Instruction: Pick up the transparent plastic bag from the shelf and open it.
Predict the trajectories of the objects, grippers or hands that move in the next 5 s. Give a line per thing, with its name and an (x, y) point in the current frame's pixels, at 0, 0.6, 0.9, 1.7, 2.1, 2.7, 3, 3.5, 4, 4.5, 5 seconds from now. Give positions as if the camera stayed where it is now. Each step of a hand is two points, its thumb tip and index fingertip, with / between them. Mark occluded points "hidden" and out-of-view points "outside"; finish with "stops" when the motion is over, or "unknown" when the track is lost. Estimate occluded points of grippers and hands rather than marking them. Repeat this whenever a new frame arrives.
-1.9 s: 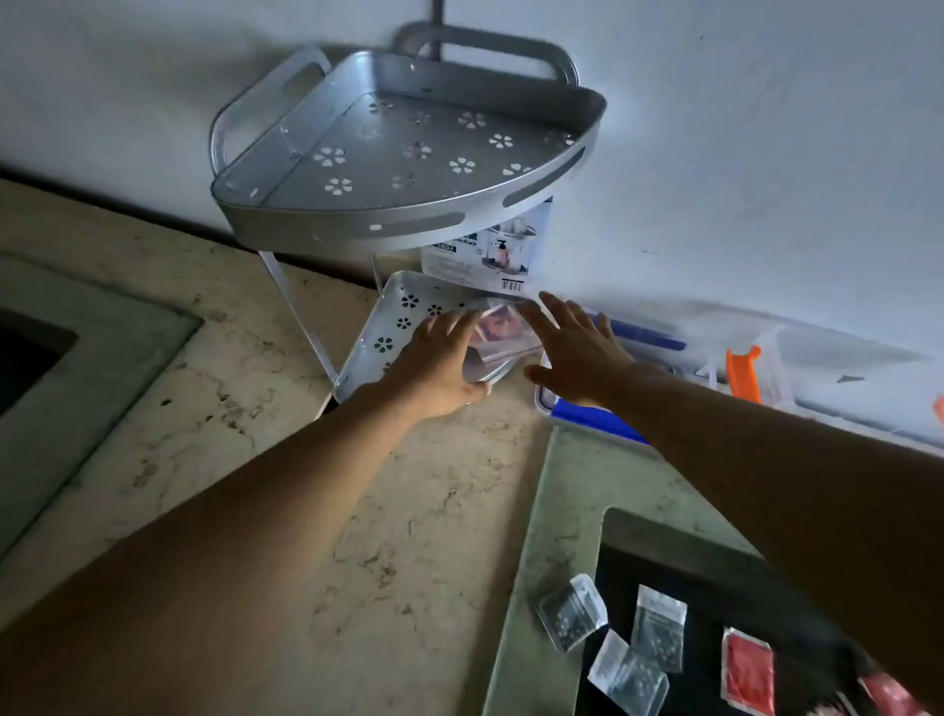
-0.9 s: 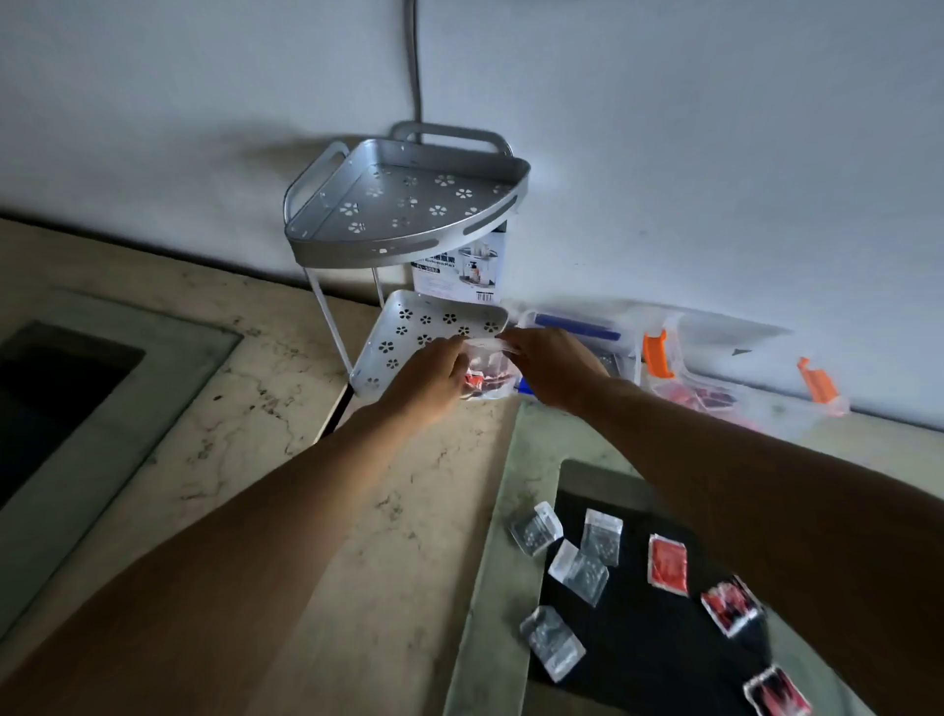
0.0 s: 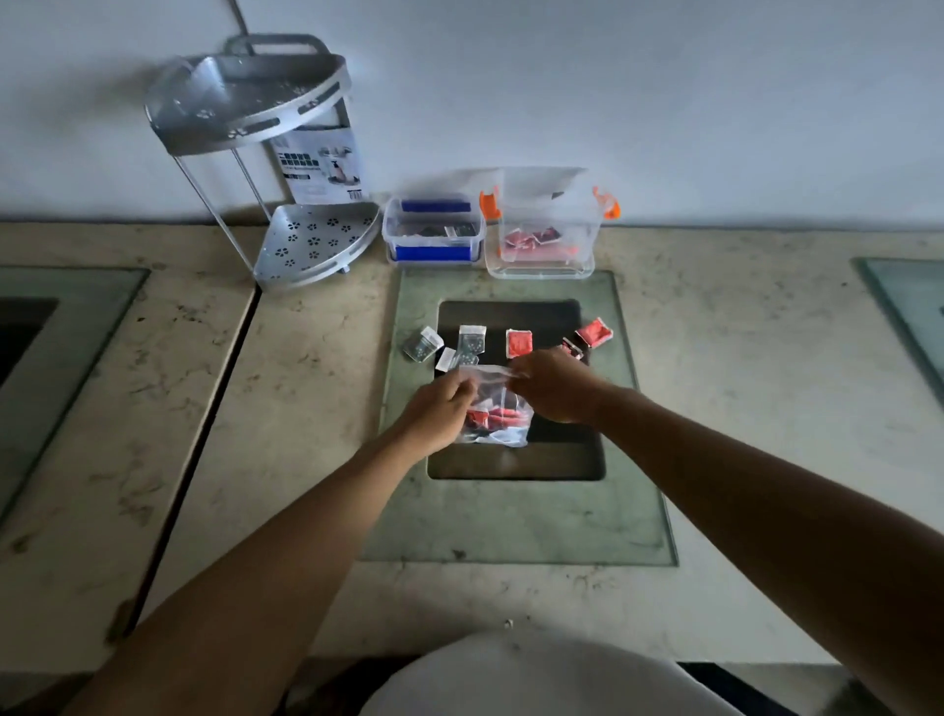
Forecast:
transparent zip bag: (494, 407) (538, 482) (531, 490) (531, 505) (529, 507) (530, 501) (532, 507) (532, 494) (536, 488) (538, 472) (505, 487)
bunch of red packets: (494, 418) (540, 498) (533, 503) (529, 523) (528, 523) (532, 525) (533, 525) (531, 500) (531, 497) (530, 481) (509, 482)
left hand: (473, 383)/(485, 389) (532, 445)/(524, 465) (511, 449)/(516, 458) (531, 469)/(524, 476) (534, 467)/(528, 478) (541, 470)/(528, 483) (544, 479)/(527, 508) (511, 470)/(490, 500) (496, 461)/(473, 485) (501, 452)/(484, 479) (475, 454)/(489, 454)
right hand: (515, 381)/(518, 393) (556, 472)/(554, 496) (536, 469)/(547, 507) (539, 473)/(547, 495) (533, 476)/(542, 495) (531, 477)/(536, 484) (533, 480)/(537, 491) (568, 466)/(573, 472) (584, 453)/(582, 458) (579, 436)/(574, 439) (577, 466)/(569, 458)

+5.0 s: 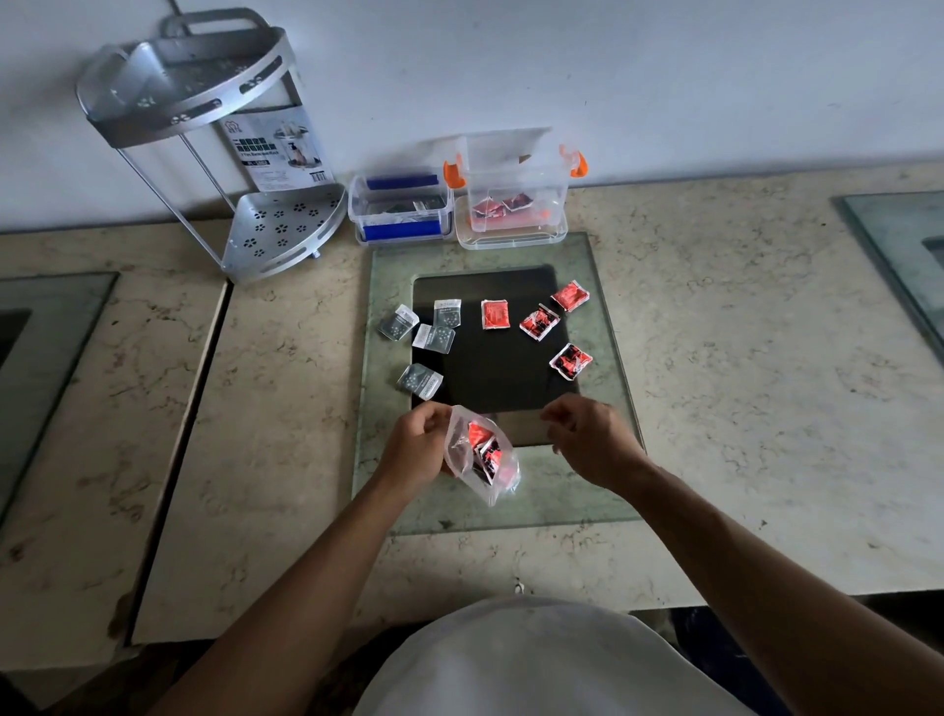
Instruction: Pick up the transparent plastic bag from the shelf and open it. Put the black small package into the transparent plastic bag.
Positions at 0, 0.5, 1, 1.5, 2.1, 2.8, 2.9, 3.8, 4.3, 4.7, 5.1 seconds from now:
transparent zip bag: (481, 453) (477, 466) (489, 450) (497, 292) (510, 171) (504, 104) (505, 104) (507, 130) (507, 118) (506, 117) (516, 123)
bunch of red packets: (484, 449) (484, 465) (494, 453) (500, 344) (510, 220) (523, 153) (522, 153) hidden hidden hidden hidden
bunch of black packets: hidden hidden hidden (502, 336) (505, 220) (520, 147) (519, 145) (507, 131) (509, 107) (519, 112) (524, 122)
left hand: (448, 424)/(462, 423) (473, 430)/(478, 435) (484, 434)/(485, 414) (488, 326)/(471, 329) (501, 191)/(479, 196) (506, 139)/(506, 137) (503, 144)/(510, 141) (510, 118)/(499, 127) (514, 107)/(505, 109) (507, 76)/(509, 88) (499, 103)/(527, 85)
right hand: (550, 427)/(542, 420) (493, 503)/(503, 434) (504, 455)/(511, 430) (512, 313)/(500, 324) (512, 197)/(520, 213) (523, 140)/(549, 132) (524, 138)/(542, 130) (508, 113)/(537, 120) (499, 119)/(512, 105) (498, 84)/(527, 106) (500, 108)/(525, 123)

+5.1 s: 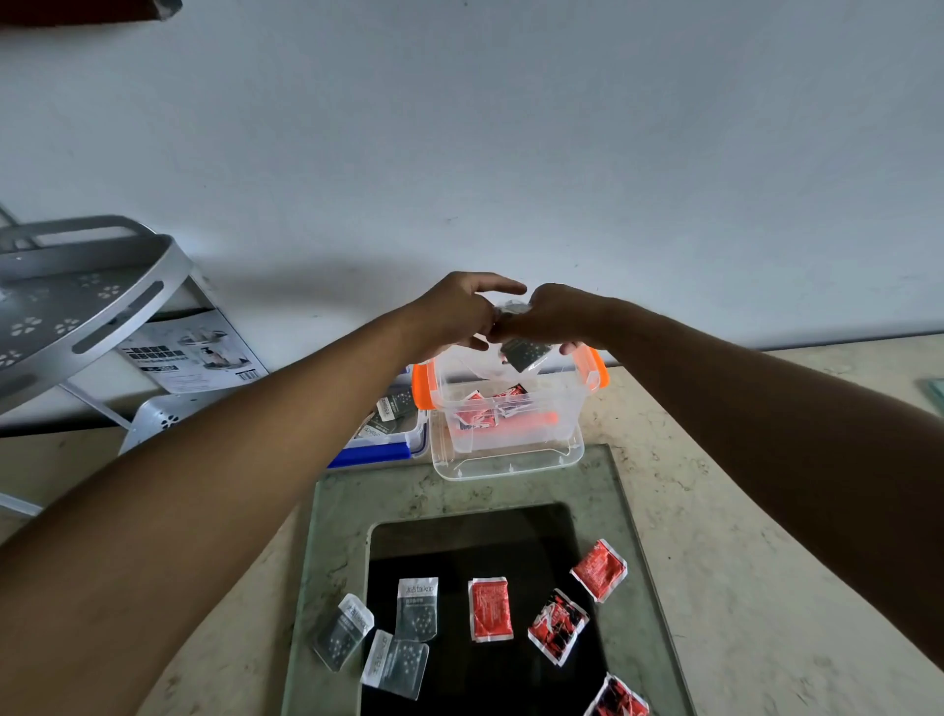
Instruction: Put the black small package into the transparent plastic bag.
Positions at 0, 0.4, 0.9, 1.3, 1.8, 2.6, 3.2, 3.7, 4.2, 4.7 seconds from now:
transparent zip bag: (509, 347) (510, 339) (502, 329) (501, 327) (500, 326) (491, 320) (475, 321) (341, 332) (334, 375) (324, 350)
bunch of red packets: hidden hidden hidden hidden (509, 342) (496, 394) stops
bunch of black packets: (521, 347) (510, 330) (500, 314) (498, 314) (497, 307) (489, 301) (477, 288) (357, 293) (354, 342) (366, 405)
left hand: (484, 324)/(523, 298) (491, 321)/(499, 311) (488, 321)/(493, 295) (486, 322)/(487, 289) (485, 320)/(486, 289) (479, 309)/(482, 281) (455, 297)/(455, 281) (314, 312)/(313, 295) (305, 344)/(312, 344) (296, 313)/(298, 310)
right hand: (485, 330)/(521, 342) (525, 313)/(527, 328) (521, 314)/(519, 299) (517, 310)/(519, 295) (516, 313)/(516, 304) (518, 308)/(513, 295) (498, 284)/(498, 285) (361, 293)/(357, 303) (365, 336)/(360, 339) (360, 304)/(343, 299)

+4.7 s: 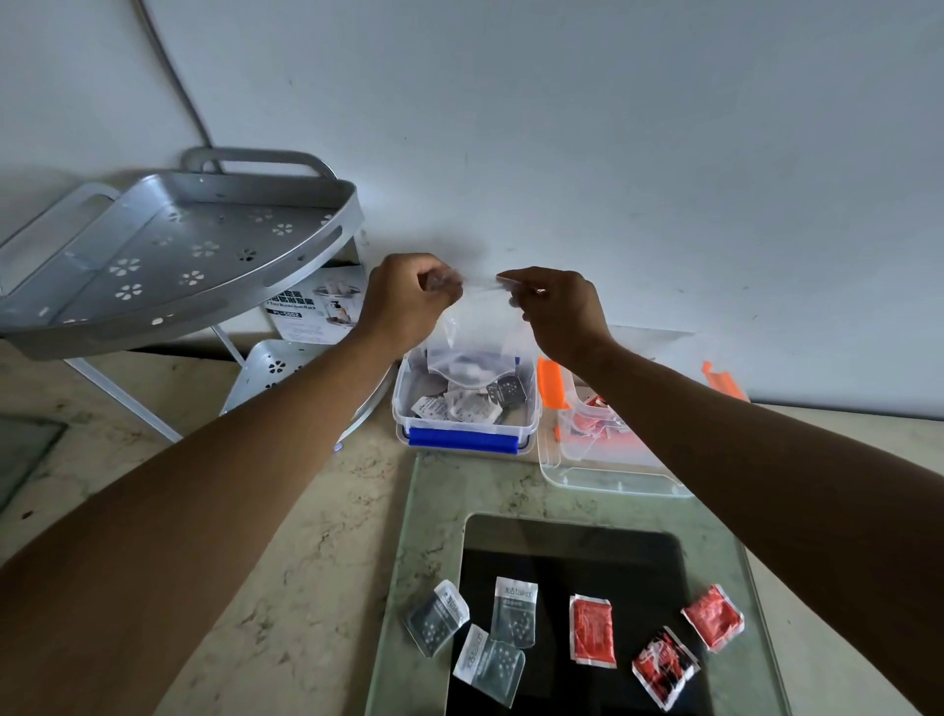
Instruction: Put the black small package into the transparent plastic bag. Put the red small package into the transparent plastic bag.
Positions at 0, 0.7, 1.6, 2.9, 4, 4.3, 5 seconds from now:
transparent zip bag: (475, 328) (424, 344) (416, 491) outside outside outside outside
left hand: (460, 285)/(459, 282) (388, 304)/(397, 307) (414, 526)/(420, 523) outside outside outside outside
right hand: (522, 287)/(503, 279) (516, 340)/(499, 319) (479, 434)/(476, 448) outside outside outside outside

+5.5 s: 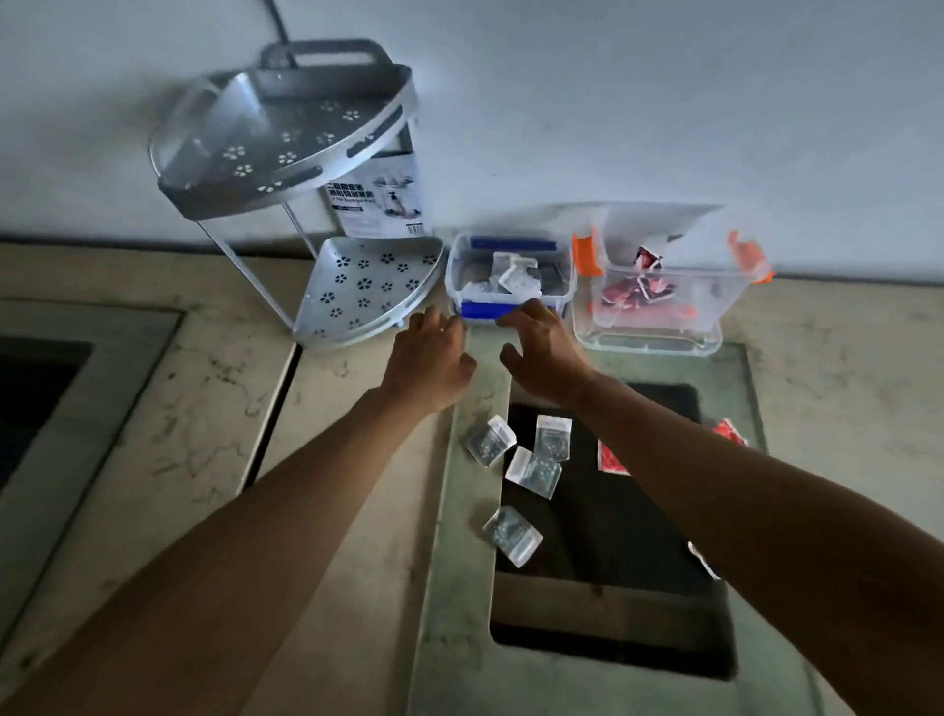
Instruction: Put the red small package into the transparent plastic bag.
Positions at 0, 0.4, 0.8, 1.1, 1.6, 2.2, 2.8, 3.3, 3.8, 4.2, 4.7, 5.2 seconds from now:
small black packet with white label: (488, 440) (488, 440) (488, 440) (488, 440) (488, 440) (488, 440) (500, 436) (513, 511) (501, 541) (495, 542) (485, 471) (484, 285)
small black packet with white label: (553, 437) (553, 437) (553, 437) (553, 437) (553, 437) (553, 437) (553, 436) (538, 456) (536, 482) (540, 497) (522, 466) (511, 278)
small black packet with white label: (534, 471) (534, 471) (534, 471) (534, 471) (534, 471) (534, 471) (534, 471) (534, 471) (523, 478) (527, 486) (509, 457) (502, 273)
small black packet with white label: (512, 534) (512, 534) (512, 534) (512, 534) (512, 534) (512, 534) (512, 534) (512, 534) (512, 557) (507, 559) (492, 481) (489, 295)
left hand: (464, 356)/(457, 331) (484, 276)/(485, 273) (491, 259)/(500, 254) (485, 257)/(496, 244) (488, 262)/(499, 265) (488, 331)/(496, 324) (501, 443)/(503, 413) (518, 514)/(519, 501) (509, 541)/(506, 522) (502, 531)/(508, 526) (484, 461)/(487, 458) (488, 274)/(484, 279)
right hand: (513, 350)/(506, 323) (531, 281)/(529, 278) (525, 288)/(526, 277) (527, 259)/(522, 257) (513, 282)/(506, 276) (543, 351)/(531, 343) (550, 454)/(551, 409) (539, 466)/(543, 437) (534, 490)/(538, 461) (531, 499)/(537, 489) (512, 468)/(519, 461) (504, 279)/(508, 287)

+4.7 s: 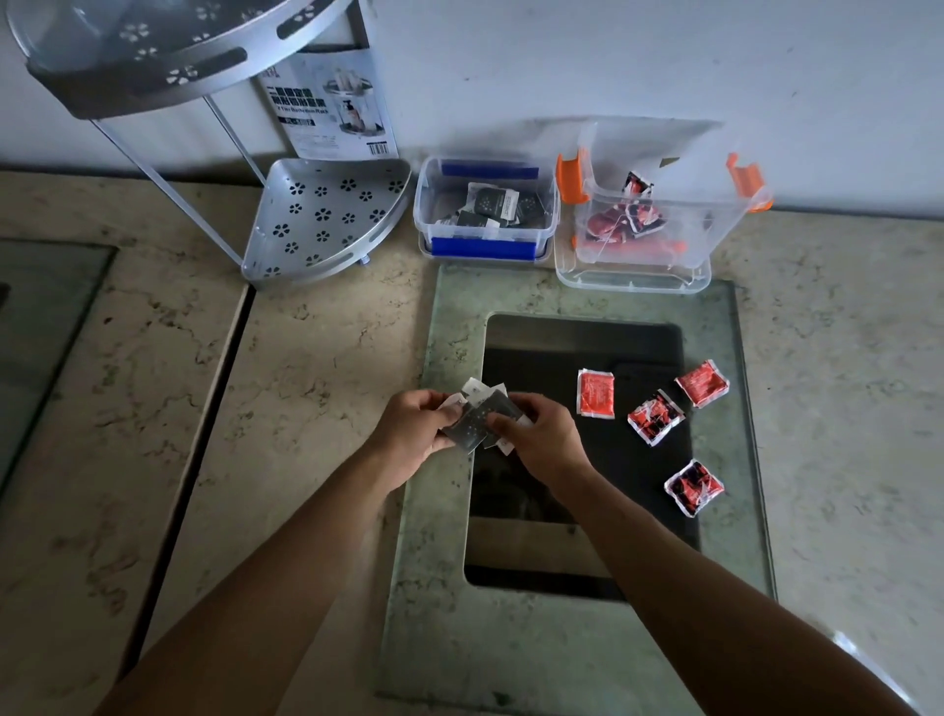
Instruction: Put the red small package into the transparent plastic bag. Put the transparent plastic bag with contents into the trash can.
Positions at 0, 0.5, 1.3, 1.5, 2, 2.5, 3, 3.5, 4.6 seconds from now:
small black packet with white label: (459, 418) (456, 215) hidden hidden hidden hidden hidden hidden hidden
small black packet with white label: (497, 412) (486, 206) hidden hidden hidden hidden hidden hidden hidden
small black packet with white label: (484, 403) (477, 204) hidden hidden hidden hidden hidden hidden hidden
small black packet with white label: (466, 428) (462, 227) hidden hidden hidden hidden hidden hidden hidden
small red packet: (596, 393) (596, 393) (596, 393) (596, 393) (596, 393) (611, 387) (609, 402) (655, 421) (630, 393)
small red and black packet: (655, 416) (655, 416) (655, 416) (655, 416) (655, 416) (655, 416) (655, 416) (664, 416) (633, 381)
small red packet: (702, 384) (702, 384) (702, 384) (702, 384) (702, 384) (702, 384) (702, 384) (697, 378) (683, 366)
small red and black packet: (693, 487) (693, 487) (693, 487) (693, 487) (693, 487) (693, 487) (687, 488) (717, 393) (714, 376)
left hand: (458, 408)/(461, 405) (460, 202)/(456, 208) (458, 201)/(462, 175) (462, 216)/(467, 179) (552, 361)/(553, 330) (615, 407)/(620, 380) (623, 418)/(610, 398) (665, 400)/(650, 410) (641, 362)/(640, 372)
right hand: (487, 415)/(495, 407) (478, 207)/(483, 216) (523, 196)/(509, 188) (523, 217)/(509, 204) (626, 372)/(616, 358) (716, 461)/(708, 437) (671, 479)/(682, 453) (714, 380)/(722, 366) (685, 351)/(694, 369)

